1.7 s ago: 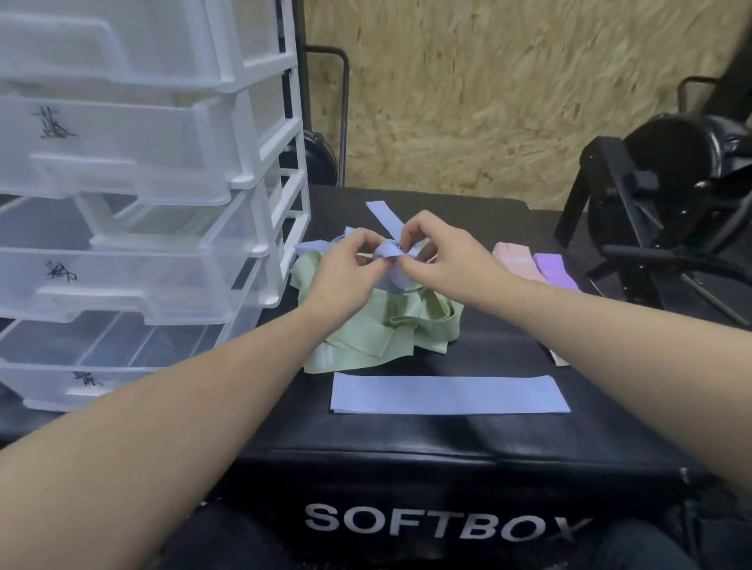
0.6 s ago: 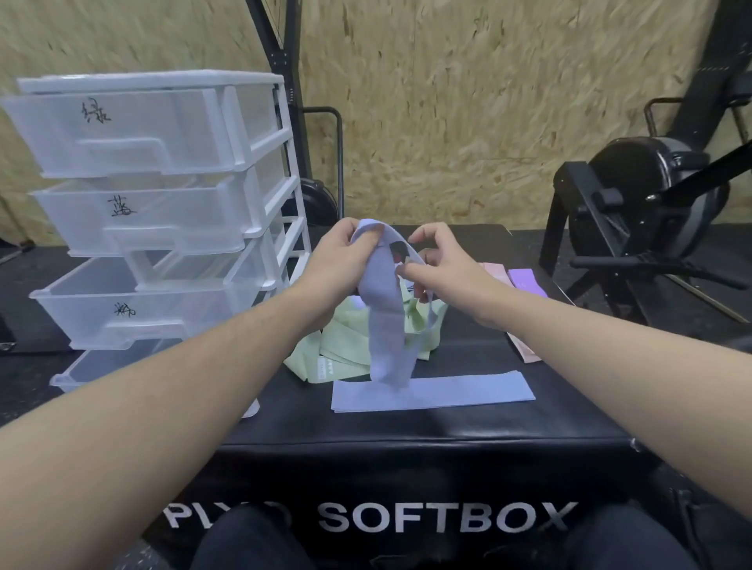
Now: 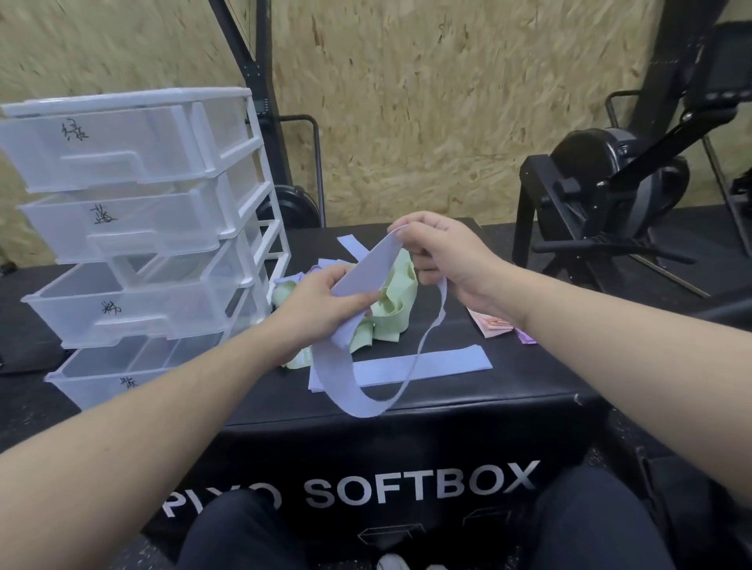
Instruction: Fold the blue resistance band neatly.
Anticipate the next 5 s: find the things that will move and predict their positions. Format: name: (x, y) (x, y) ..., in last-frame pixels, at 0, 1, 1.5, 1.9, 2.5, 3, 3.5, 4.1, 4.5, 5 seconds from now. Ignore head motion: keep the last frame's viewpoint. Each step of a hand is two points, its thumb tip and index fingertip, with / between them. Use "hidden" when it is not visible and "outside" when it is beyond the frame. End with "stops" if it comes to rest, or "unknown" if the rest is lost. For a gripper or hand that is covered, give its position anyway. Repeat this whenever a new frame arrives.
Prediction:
blue resistance band: (353, 317) (431, 334) (418, 326) (432, 322) (428, 287) (396, 320) (382, 367) (383, 368) (396, 367) (396, 367)
left hand: (378, 292)/(370, 293) (399, 278)/(407, 251) (411, 271)/(428, 245) (414, 270)/(423, 234) (379, 284)/(389, 279) (339, 331)/(348, 309) (320, 382)/(327, 356) (330, 376)/(328, 365) (334, 303)/(338, 302) (329, 301)/(328, 296)
right hand: (398, 236)/(392, 236) (421, 326)/(418, 291) (386, 300)/(392, 248) (399, 293)/(421, 241) (436, 302)/(422, 274) (446, 333)/(434, 310) (435, 373)/(424, 353) (436, 361)/(425, 350) (396, 307)/(384, 304) (367, 285)/(352, 285)

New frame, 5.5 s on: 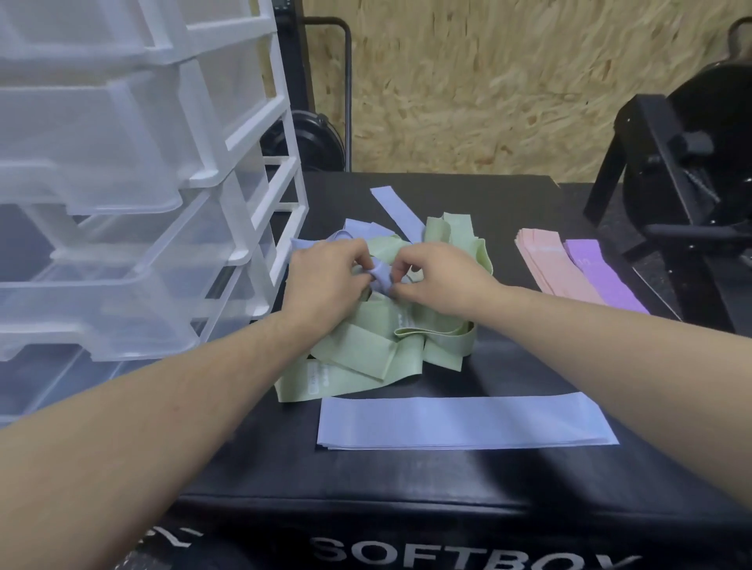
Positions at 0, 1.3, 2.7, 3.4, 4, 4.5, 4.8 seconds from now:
blue resistance band: (380, 276) (520, 284) (501, 417) (462, 420) stops
blue resistance band: hidden hidden (382, 269) (382, 269) (382, 269) (393, 269) (410, 248)
left hand: (365, 274)/(368, 269) (446, 267)/(471, 260) (404, 466)/(419, 368) (391, 455)/(393, 398) (372, 296)/(375, 286) (381, 262)/(371, 273) (404, 239)/(400, 241)
right hand: (390, 287)/(395, 279) (542, 228)/(507, 235) (629, 461)/(585, 382) (544, 450)/(520, 397) (493, 314)/(475, 306) (417, 272)/(402, 251) (417, 273)/(396, 239)

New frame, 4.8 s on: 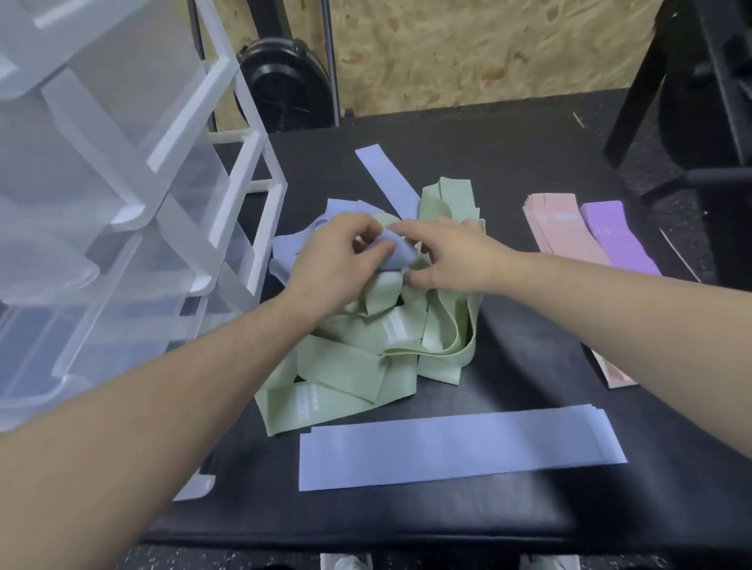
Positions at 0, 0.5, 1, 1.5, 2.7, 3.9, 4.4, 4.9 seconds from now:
blue resistance band: (395, 250) (409, 286) (472, 402) (549, 502) (530, 476) (466, 439) (455, 451) (453, 440)
left hand: (387, 240)/(382, 243) (389, 262)/(392, 271) (462, 306)/(508, 312) (569, 470)/(510, 443) (362, 460)/(368, 445) (336, 431)/(342, 427) (357, 472)/(351, 452) (343, 478)/(348, 444)
right hand: (406, 274)/(379, 235) (433, 304)/(432, 275) (539, 309)/(527, 284) (726, 405)/(729, 410) (737, 449)/outside (597, 405)/(595, 406) (568, 496)/(557, 454) (578, 471)/(549, 434)

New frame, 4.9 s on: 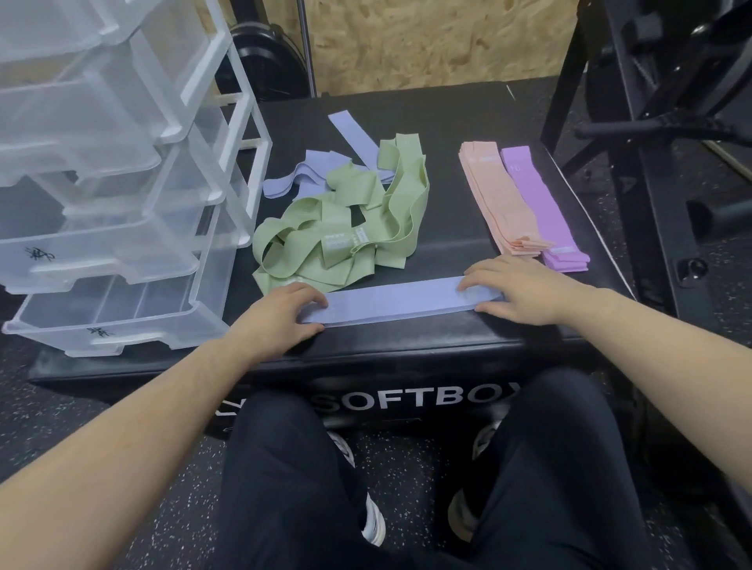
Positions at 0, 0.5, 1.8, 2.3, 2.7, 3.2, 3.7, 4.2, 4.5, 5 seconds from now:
blue resistance band: (291, 180) (291, 180) (323, 158) (336, 97) (350, 164) (379, 248) (427, 231) (426, 305) (402, 272) (381, 299)
left hand: (322, 327)/(325, 307) (329, 242)/(333, 242) (321, 157)/(331, 163) (324, 68)/(324, 70) (334, 89)/(342, 77) (351, 249)/(386, 241) (300, 255)/(356, 228) (385, 251)/(419, 220) (345, 244)/(381, 204) (288, 289)/(303, 258)
right hand: (478, 310)/(461, 291) (451, 248)/(436, 232) (378, 182)/(366, 171) (346, 116)/(366, 58) (379, 94)/(388, 79) (450, 121)/(420, 126) (502, 222)/(513, 190) (393, 307)/(441, 258) (414, 311)/(428, 253) (460, 312)/(457, 280)

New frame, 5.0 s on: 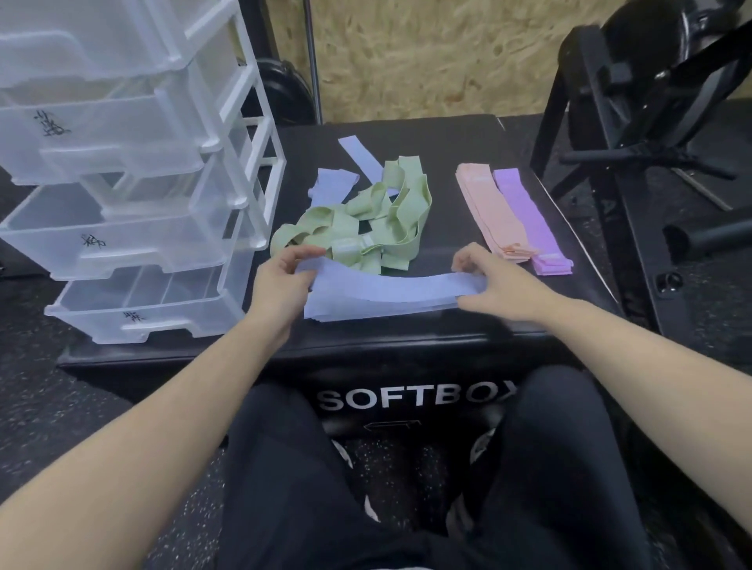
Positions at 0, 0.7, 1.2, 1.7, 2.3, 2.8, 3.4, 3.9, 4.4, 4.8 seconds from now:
blue resistance band: (390, 289) (388, 300) (399, 299) (400, 297) (406, 299) stops
blue resistance band: (333, 187) (333, 187) (333, 187) (333, 187) (333, 187) (338, 177) (344, 173) (368, 133) (399, 110) (421, 141)
left hand: (307, 280)/(322, 252) (302, 306)/(318, 289) (317, 310)/(328, 281) (320, 294)/(324, 278) (334, 215)/(337, 203) (337, 192)/(330, 184) (338, 166)/(345, 172) (380, 88)/(393, 84) (392, 144)/(415, 82) (355, 153)/(394, 148)
right hand: (459, 302)/(456, 274) (446, 316)/(440, 292) (464, 311)/(449, 281) (462, 298)/(454, 268) (417, 220)/(405, 204) (387, 193)/(376, 182) (392, 192)/(382, 182) (380, 129)/(395, 82) (437, 98)/(420, 82) (466, 141)/(458, 142)

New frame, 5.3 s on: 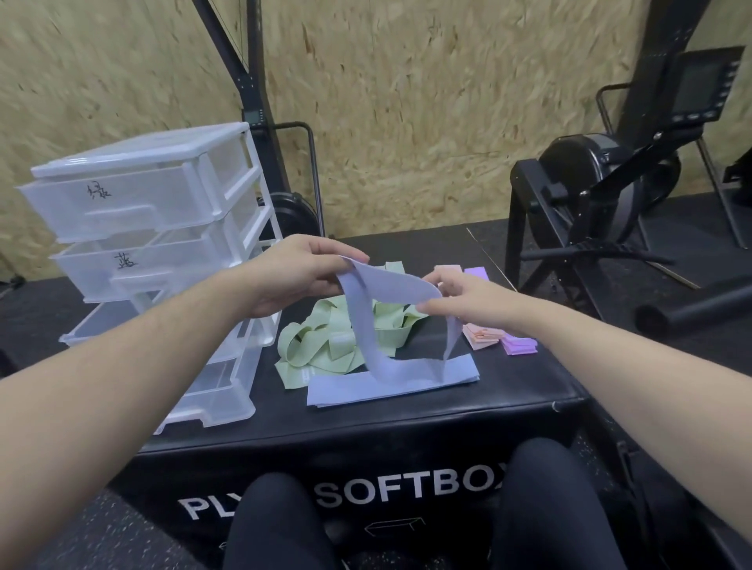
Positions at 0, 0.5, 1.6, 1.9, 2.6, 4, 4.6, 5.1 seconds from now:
blue resistance band: (382, 290) (387, 324) (392, 347) (389, 375) (387, 381) (394, 381) stops
blue resistance band: (355, 266) (355, 266) (355, 266) (355, 266) (355, 266) (358, 268) (367, 265) (373, 256)
left hand: (350, 267)/(366, 266) (372, 278)/(394, 259) (337, 351)/(344, 351) (327, 383)/(329, 382) (335, 399)/(332, 385) (362, 302)/(364, 297) (360, 305)/(363, 301) (382, 266)/(372, 245)
right hand: (417, 307)/(416, 298) (385, 320)/(383, 281) (429, 360)/(423, 339) (435, 379)/(429, 362) (447, 384)/(434, 367) (380, 289)/(377, 285) (379, 263)/(390, 274) (367, 249)/(377, 249)

